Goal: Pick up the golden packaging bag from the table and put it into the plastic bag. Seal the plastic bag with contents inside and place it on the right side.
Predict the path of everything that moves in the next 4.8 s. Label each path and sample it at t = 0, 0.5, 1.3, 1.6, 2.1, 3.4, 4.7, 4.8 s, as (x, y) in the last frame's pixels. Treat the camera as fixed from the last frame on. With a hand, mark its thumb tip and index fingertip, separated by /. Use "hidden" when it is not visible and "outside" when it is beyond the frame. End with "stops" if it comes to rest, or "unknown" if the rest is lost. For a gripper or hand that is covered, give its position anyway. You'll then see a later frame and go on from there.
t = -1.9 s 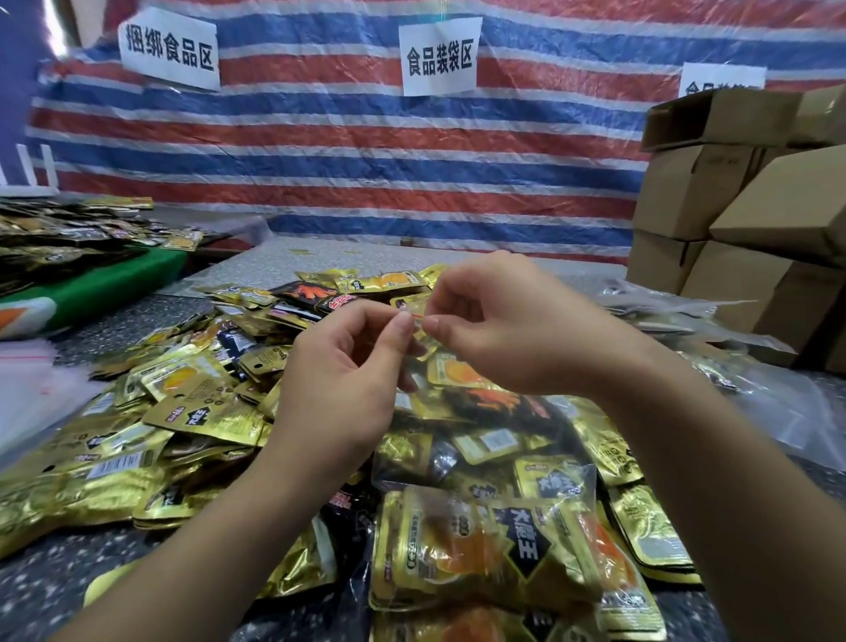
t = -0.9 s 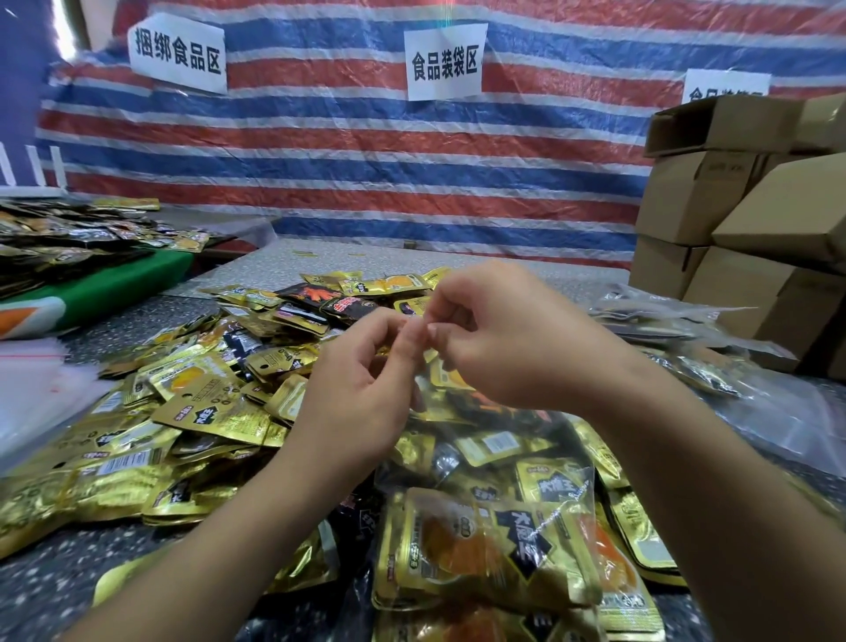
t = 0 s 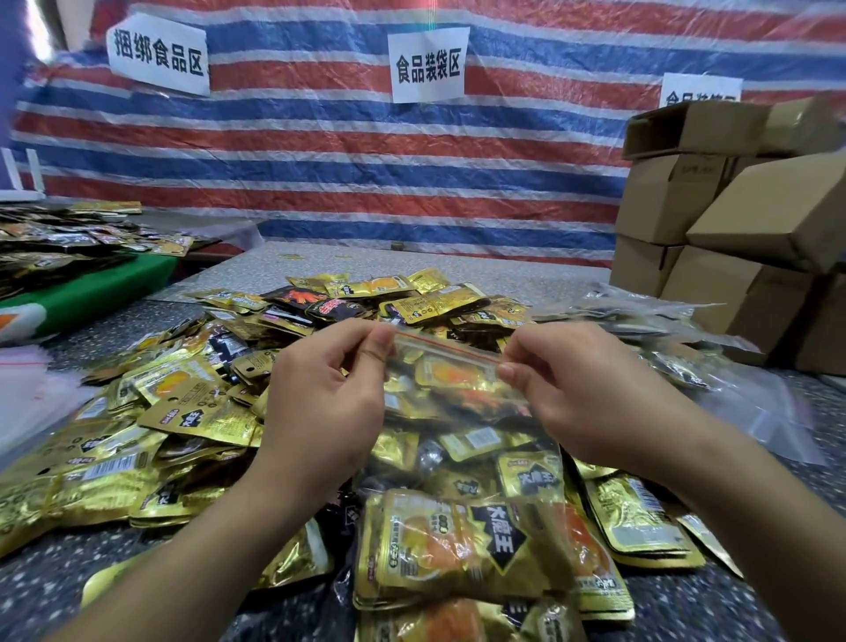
clear zip bag filled with gold packets: (460, 492) (458, 497) (474, 494) (475, 497) (468, 495) (471, 481) (660, 298) (660, 298)
left hand: (387, 325)/(406, 357) (377, 317)/(394, 353) (377, 326)/(393, 359) (374, 323)/(397, 357) (369, 320)/(392, 346) (342, 305)/(382, 339) (347, 320)/(384, 328) (351, 324)/(388, 333)
right hand: (493, 365)/(513, 385) (550, 383)/(560, 399) (534, 374)/(535, 383) (537, 371)/(545, 392) (542, 381)/(554, 400) (486, 517)/(455, 487) (614, 321)/(588, 328) (614, 316)/(584, 324)

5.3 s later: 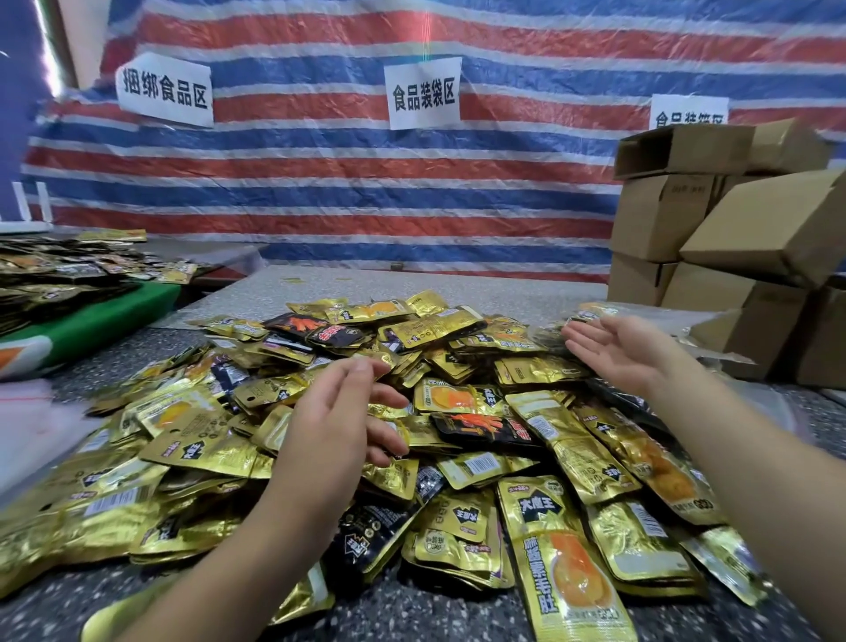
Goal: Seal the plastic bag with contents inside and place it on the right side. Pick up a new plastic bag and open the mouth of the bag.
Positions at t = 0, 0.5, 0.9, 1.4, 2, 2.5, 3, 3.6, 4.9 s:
clear zip bag: hidden hidden hidden hidden hidden hidden hidden outside (350, 426)
left hand: (361, 360)/(394, 369) (370, 370)/(399, 381) (380, 365)/(404, 389) (395, 373)/(400, 392) (96, 379)/(90, 381) (7, 452)/(7, 475) (3, 457)/(8, 469) outside (448, 458)/(481, 430)
right hand: (596, 324)/(582, 327) (578, 311)/(568, 315) (586, 304)/(585, 317) (529, 372)/(572, 416) (487, 400)/(533, 445) (478, 402)/(522, 451) (475, 406)/(511, 449) (471, 404)/(507, 448) (509, 370)/(499, 453)

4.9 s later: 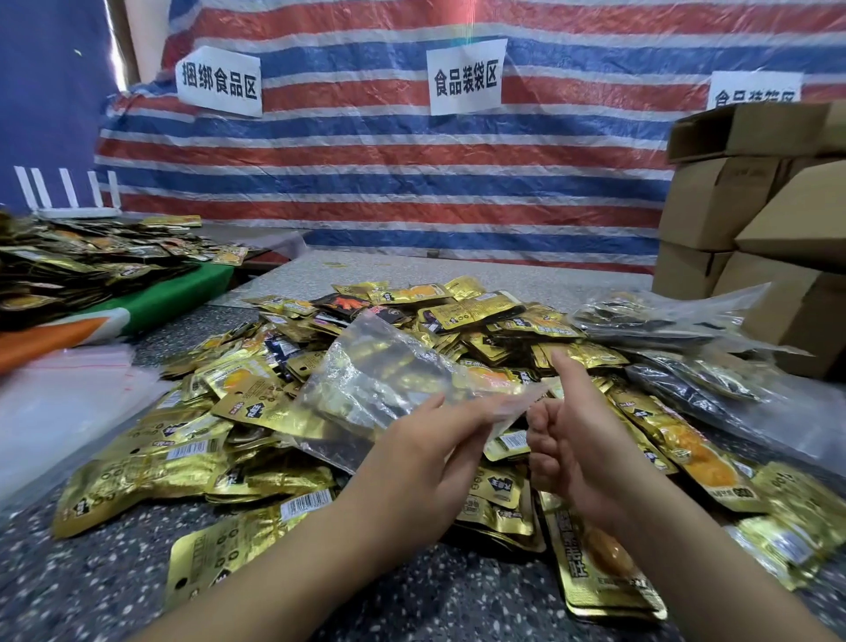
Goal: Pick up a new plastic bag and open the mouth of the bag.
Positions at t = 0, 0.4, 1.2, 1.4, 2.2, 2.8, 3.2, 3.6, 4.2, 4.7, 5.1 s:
clear zip bag: (397, 390) (402, 374) (510, 361) (600, 346) (537, 386) (551, 377) (506, 385) (531, 374) (523, 342) (489, 396) (520, 450)
left hand: (487, 424)/(519, 401) (508, 447)/(533, 397) (458, 393)/(457, 357) (468, 389)/(470, 374) (498, 456)/(450, 460) (489, 427)/(488, 444) (430, 373)/(430, 399) (560, 520)/(522, 446) (480, 397)/(472, 415) (372, 311)/(371, 353) (428, 365)/(399, 378)
right hand: (548, 348)/(535, 425) (526, 404)/(531, 416) (618, 331)/(606, 332) (593, 323)/(585, 329) (475, 439)/(466, 442) (493, 418)/(494, 431) (575, 366)/(584, 394) (565, 377)/(571, 399) (632, 325)/(578, 312) (556, 337)/(544, 350) (518, 413)/(535, 439)

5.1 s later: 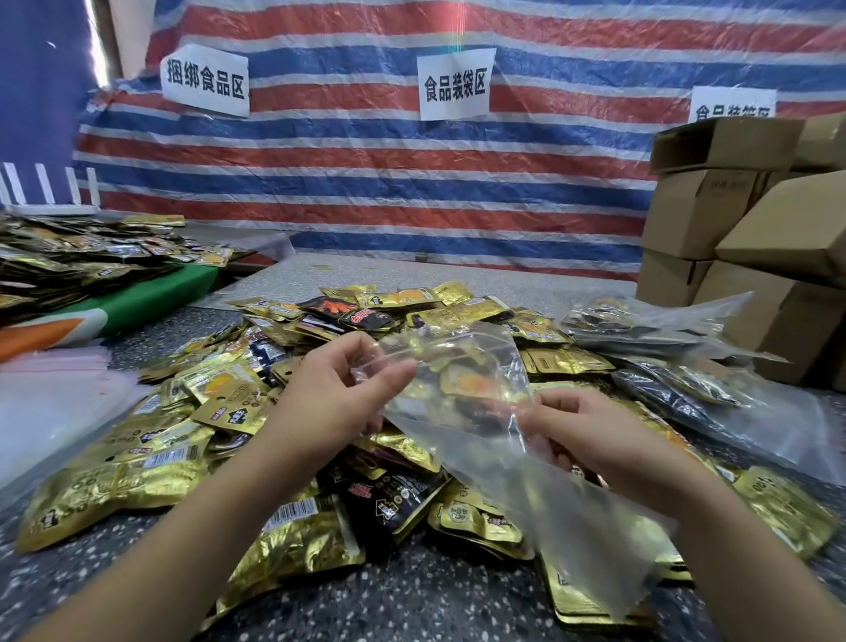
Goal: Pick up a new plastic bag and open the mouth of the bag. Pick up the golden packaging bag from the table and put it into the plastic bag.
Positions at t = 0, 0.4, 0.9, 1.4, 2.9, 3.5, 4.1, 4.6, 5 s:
clear zip bag: (509, 457) (512, 479) (519, 490) (512, 477) (496, 510) (491, 538) (485, 539) (484, 548) (491, 549)
bundle of gold and black snack packets: (463, 314) (463, 314) (463, 314) (463, 314) (525, 315) (535, 352) (517, 421) (510, 464) (514, 466)
left hand: (417, 371)/(386, 384) (421, 396)/(405, 405) (423, 445)/(418, 421) (430, 449)/(420, 417) (402, 450)/(428, 419) (426, 486)/(446, 466) (451, 451)/(431, 443) (431, 424)/(431, 445) (442, 431)/(441, 413)
right hand: (506, 420)/(524, 446) (564, 336)/(537, 450) (553, 329)/(546, 350) (480, 286)/(529, 300) (542, 296)/(526, 294) (556, 325)/(529, 319) (510, 387)/(490, 345) (499, 432)/(473, 408) (499, 440)/(474, 418)

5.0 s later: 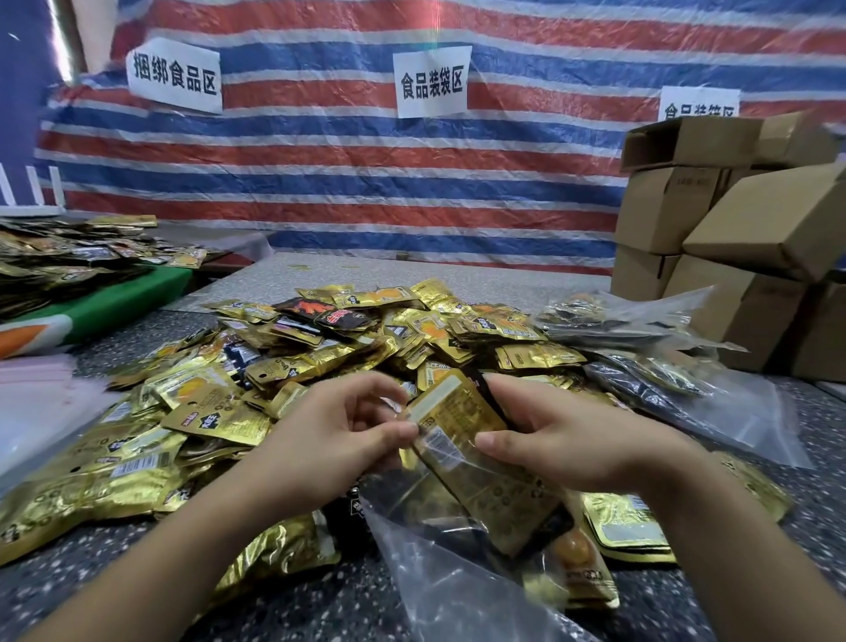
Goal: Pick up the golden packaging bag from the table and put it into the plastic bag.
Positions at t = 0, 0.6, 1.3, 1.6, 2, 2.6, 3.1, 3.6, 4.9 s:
clear zip bag: (463, 543) (476, 538) (423, 521) (417, 524) (421, 489) (412, 466) (414, 486) (417, 487) (412, 479)
bundle of gold and black snack packets: (486, 461) (487, 478) (443, 488) (445, 480) (430, 480) (402, 542) (403, 552) stops
bundle of gold snack packets: (496, 324) (496, 324) (496, 324) (496, 324) (496, 324) (496, 324) (496, 324) (496, 324) (463, 328)
left hand: (414, 429)/(414, 411) (417, 401)/(445, 426) (401, 377)/(430, 397) (394, 365)/(421, 388) (398, 391)/(412, 401) (372, 360)/(397, 374) (371, 370)/(393, 380) (375, 376)/(398, 389) (377, 379)/(397, 392)
right hand: (471, 436)/(446, 415) (469, 458)/(444, 444) (448, 400)/(469, 455) (466, 415)/(453, 419) (471, 365)/(488, 325) (476, 376)/(465, 400) (483, 410)/(468, 398) (517, 326)/(507, 326) (496, 353)/(477, 320)

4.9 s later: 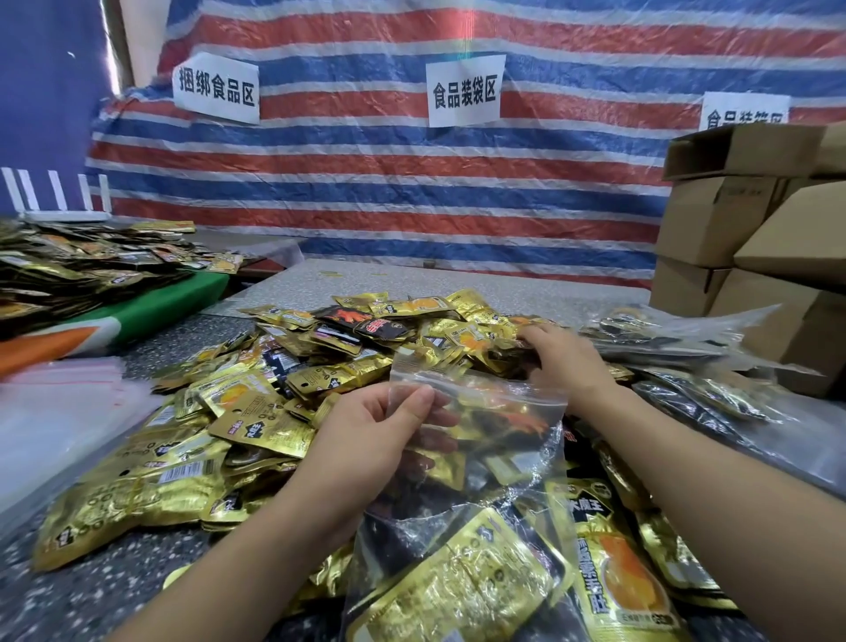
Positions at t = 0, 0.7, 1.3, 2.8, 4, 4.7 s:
clear zip bag: (463, 503) (459, 511) (458, 505) (446, 509) (448, 508) (469, 488)
bundle of gold and black snack packets: (456, 585) (454, 585) (447, 585) (436, 596) (440, 622) (462, 610)
bundle of gold snack packets: (518, 344) (567, 273) (553, 300) (517, 424) (490, 529) (508, 521)
left hand: (426, 395)/(447, 409) (432, 394)/(448, 409) (439, 392)/(457, 407) (427, 376)/(462, 393) (416, 361)/(458, 379) (418, 359)/(459, 379)
right hand: (537, 368)/(517, 333) (594, 252)/(563, 245) (568, 267)/(544, 262) (489, 389)/(489, 390) (473, 394)/(494, 415) (499, 360)/(502, 356)

